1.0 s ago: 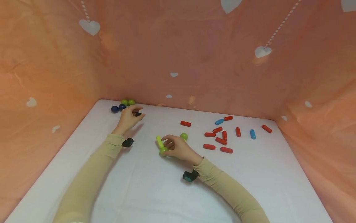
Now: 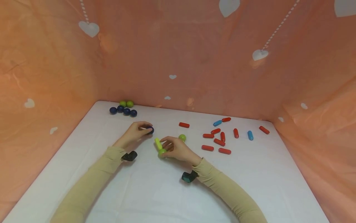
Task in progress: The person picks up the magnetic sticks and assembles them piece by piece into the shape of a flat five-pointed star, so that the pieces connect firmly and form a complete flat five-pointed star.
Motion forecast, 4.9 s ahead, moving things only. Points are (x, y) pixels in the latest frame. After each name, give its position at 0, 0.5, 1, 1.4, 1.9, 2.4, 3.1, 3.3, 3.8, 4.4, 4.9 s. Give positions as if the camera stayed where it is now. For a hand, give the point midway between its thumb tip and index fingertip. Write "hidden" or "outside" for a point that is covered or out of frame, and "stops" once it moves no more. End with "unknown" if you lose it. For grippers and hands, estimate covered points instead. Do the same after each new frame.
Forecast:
green magnetic stick-and-ball assembly: (161, 152) (162, 152) (173, 155) (173, 155) (169, 158) (165, 159) stops
dark blue magnetic ball: (151, 130) (155, 134) (155, 134) (156, 133) (165, 130) (167, 132) stops
red magnetic stick: (184, 125) (184, 125) (184, 125) (184, 125) (184, 125) (184, 125) (184, 125) (183, 125) (175, 133) stops
left hand: (149, 128) (153, 134) (155, 136) (155, 136) (161, 132) stops
right hand: (159, 149) (158, 149) (172, 131) (178, 135) (182, 144) (185, 124) (181, 125) (180, 126) (173, 133) (178, 132) (180, 154)

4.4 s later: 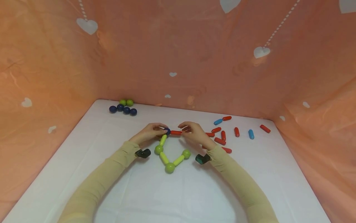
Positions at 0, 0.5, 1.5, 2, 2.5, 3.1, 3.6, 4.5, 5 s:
green magnetic stick-and-ball assembly: (164, 159) (164, 159) (183, 155) (185, 155) (179, 159) stops
dark blue magnetic ball: (167, 131) (166, 132) (159, 147) (161, 148) (161, 148) (159, 148) (158, 150) stops
red magnetic stick: (176, 133) (174, 133) (163, 137) (163, 138) (163, 138) (162, 138) stops
dark blue magnetic ball: (133, 111) (133, 111) (133, 111) (133, 111) (133, 111) (133, 111) (133, 111) (136, 115) (150, 126)
left hand: (165, 130) (164, 131) (160, 143) (161, 143) (160, 144) (157, 141) (136, 112) (136, 114) (148, 124)
right hand: (178, 131) (180, 153) (179, 136) (174, 135) (165, 147) (162, 147) stops

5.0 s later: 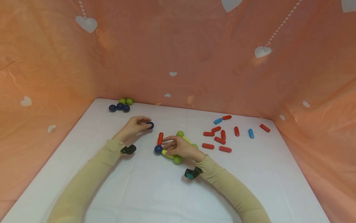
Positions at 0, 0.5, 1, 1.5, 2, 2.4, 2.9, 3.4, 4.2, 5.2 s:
green magnetic stick-and-ball assembly: (177, 159) (178, 160) (178, 160) (184, 155) (186, 154) (186, 153) (185, 153) (183, 153) (181, 161) (180, 161)
dark blue magnetic ball: (158, 150) (158, 150) (158, 151) (158, 151) (158, 150) (159, 148) (159, 145) (157, 144) stops
red magnetic stick: (160, 139) (161, 139) (159, 141) (160, 141) (161, 141) (163, 138) (163, 136) (162, 135) (167, 135) (166, 137)
dark blue magnetic ball: (150, 125) (161, 129) (161, 130) (162, 131) (164, 131) (166, 129) (167, 127) (166, 126) (174, 127) (174, 129)
red magnetic stick: (208, 146) (208, 146) (208, 146) (208, 146) (208, 146) (207, 143) (187, 124) (175, 126) (184, 132) (182, 133)
left hand: (149, 123) (158, 126) (160, 130) (161, 131) (162, 133) (163, 131) (163, 129) (161, 129) (168, 129) (172, 128)
right hand: (162, 148) (162, 148) (161, 148) (177, 139) (206, 144) (206, 143) (185, 126) (173, 127) (183, 133) (186, 143)

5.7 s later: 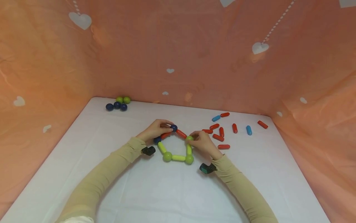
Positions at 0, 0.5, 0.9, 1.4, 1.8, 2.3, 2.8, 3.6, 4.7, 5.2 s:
green magnetic stick-and-ball assembly: (179, 158) (179, 157) (179, 158) (177, 158) (176, 158) (174, 158) (174, 158) (174, 158) (172, 152) (173, 149)
dark blue magnetic ball: (157, 140) (158, 139) (158, 138) (162, 136) (162, 136) (161, 136) (160, 137) (160, 137) (160, 132) (161, 130)
red magnetic stick: (166, 135) (166, 134) (167, 135) (170, 132) (170, 132) (169, 133) (169, 133) (169, 134) (168, 129) (167, 127)
left hand: (171, 128) (157, 129) (159, 138) (162, 139) (163, 138) (163, 139) (162, 139) (161, 139) (157, 130) (157, 129)
right hand: (185, 140) (188, 139) (187, 150) (186, 151) (189, 141) (183, 139) (184, 139) (186, 140) (186, 135) (197, 125)

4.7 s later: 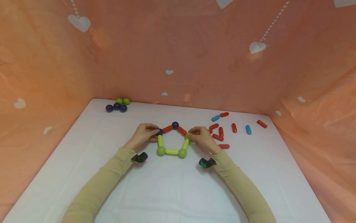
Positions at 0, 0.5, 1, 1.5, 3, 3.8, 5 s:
red magnetic stick: (209, 131) (209, 131) (209, 131) (205, 131) (196, 132) stops
red magnetic stick: (224, 146) (224, 146) (224, 146) (224, 146) (224, 146) (204, 145) (194, 145)
right hand: (185, 135) (197, 124) (206, 130) (201, 131) (214, 138) (199, 147) (195, 132)

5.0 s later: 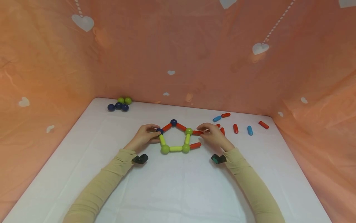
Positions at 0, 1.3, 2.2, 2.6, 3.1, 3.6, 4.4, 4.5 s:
green magnetic stick-and-ball assembly: (176, 149) (176, 149) (183, 148) (188, 146) (194, 140) (194, 138) stops
dark blue magnetic ball: (160, 131) (160, 132) (158, 142) (163, 148) (178, 156) (182, 158) stops
red magnetic stick: (166, 128) (167, 128) (162, 133) (163, 138) (171, 149) (173, 152) stops
dark blue magnetic ball: (174, 123) (174, 123) (164, 126) (162, 130) (164, 142) (164, 146) stops
red magnetic stick: (181, 127) (181, 127) (173, 127) (171, 128) (169, 134) (168, 138) stops
red magnetic stick: (197, 133) (198, 134) (190, 126) (186, 122) (174, 121) (171, 123) stops
red magnetic stick: (195, 146) (195, 147) (196, 137) (195, 131) (188, 124) (184, 124) stops
left hand: (157, 130) (164, 126) (159, 129) (159, 134) (158, 145) (158, 147) (132, 102) (131, 103)
right hand: (197, 132) (190, 153) (191, 147) (193, 137) (192, 130) (190, 129) stops

